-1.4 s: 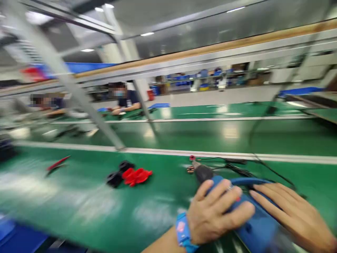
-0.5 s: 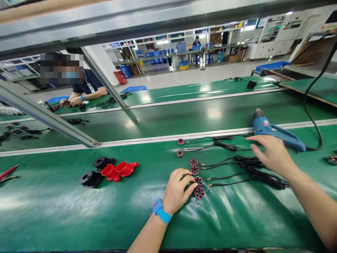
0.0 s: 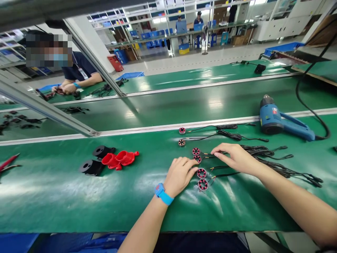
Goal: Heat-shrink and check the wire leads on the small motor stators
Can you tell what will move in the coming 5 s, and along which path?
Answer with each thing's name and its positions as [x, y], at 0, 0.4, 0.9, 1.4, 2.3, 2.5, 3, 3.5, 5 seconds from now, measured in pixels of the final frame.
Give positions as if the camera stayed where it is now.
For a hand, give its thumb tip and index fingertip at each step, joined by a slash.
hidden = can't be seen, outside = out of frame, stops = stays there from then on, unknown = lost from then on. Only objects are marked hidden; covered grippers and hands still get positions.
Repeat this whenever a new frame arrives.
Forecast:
copper-toned stator with black cable: [182, 143] [182, 143] [182, 143] [182, 143] [182, 143] [182, 143] [182, 143] [182, 147] [185, 155]
red stator with black cable: [196, 151] [196, 152] [196, 152] [196, 152] [192, 152] [192, 153] [193, 160] stops
red stator with black cable: [197, 159] [198, 165] [198, 169] [200, 170] [198, 173] stops
left hand: [198, 169]/[198, 165] [198, 172]/[198, 167] [200, 174]/[198, 169] [202, 175]/[200, 165] [193, 156]/[193, 146] [194, 156]/[193, 146] [196, 166]/[195, 152] [186, 151]/[184, 150] [186, 161]/[186, 158]
right hand: [215, 154]/[211, 155] [212, 155]/[208, 156] [205, 168]/[200, 162] [205, 164]/[206, 168] [201, 160]/[197, 151] [199, 154]/[200, 154] [200, 149]/[196, 149] [194, 151]/[189, 140] [192, 151]/[190, 151]

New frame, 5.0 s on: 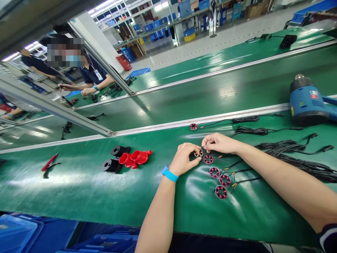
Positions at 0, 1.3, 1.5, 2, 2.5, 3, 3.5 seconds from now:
red stator with black cable: [193, 126] [192, 132] [194, 133] [195, 142] [198, 141] stops
left hand: [200, 159]/[200, 156] [194, 134]/[194, 120] [197, 135]/[195, 123] [202, 144]/[196, 141] [204, 157]/[204, 153] [204, 155]/[205, 152] [212, 156]/[211, 157]
right hand: [206, 149]/[203, 148] [198, 132]/[198, 133] [201, 126]/[200, 130] [213, 123]/[212, 116] [261, 133]/[261, 128] [266, 138]/[266, 133] [326, 115]/[323, 103]

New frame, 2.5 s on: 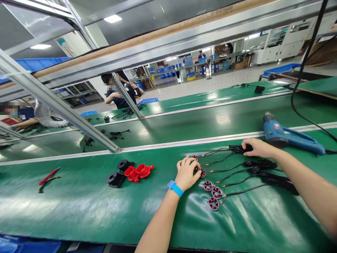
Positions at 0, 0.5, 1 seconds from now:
right hand: [244, 153]/[245, 150] [248, 156]/[249, 153] [286, 140]/[283, 132]

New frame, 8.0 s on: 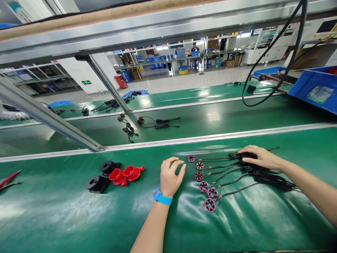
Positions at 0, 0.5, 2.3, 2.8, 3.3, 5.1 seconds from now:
bunch of stators with black cables: [140, 121] [140, 121] [140, 121] [140, 121] [162, 125] [181, 168]
right hand: [244, 161]/[238, 153] [263, 177]/[243, 155] unknown

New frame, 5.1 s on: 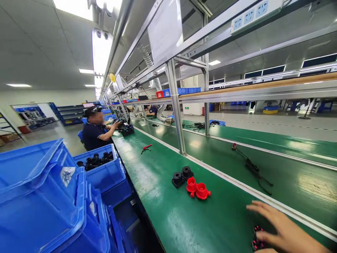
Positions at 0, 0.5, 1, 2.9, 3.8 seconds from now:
red stator with bundled black cable: [234, 146] [239, 146] [251, 152] [268, 184] [274, 219]
right hand: [258, 225]/[248, 206] [259, 175]/[259, 170] [283, 178]/[287, 173] [264, 187]/[263, 184] outside

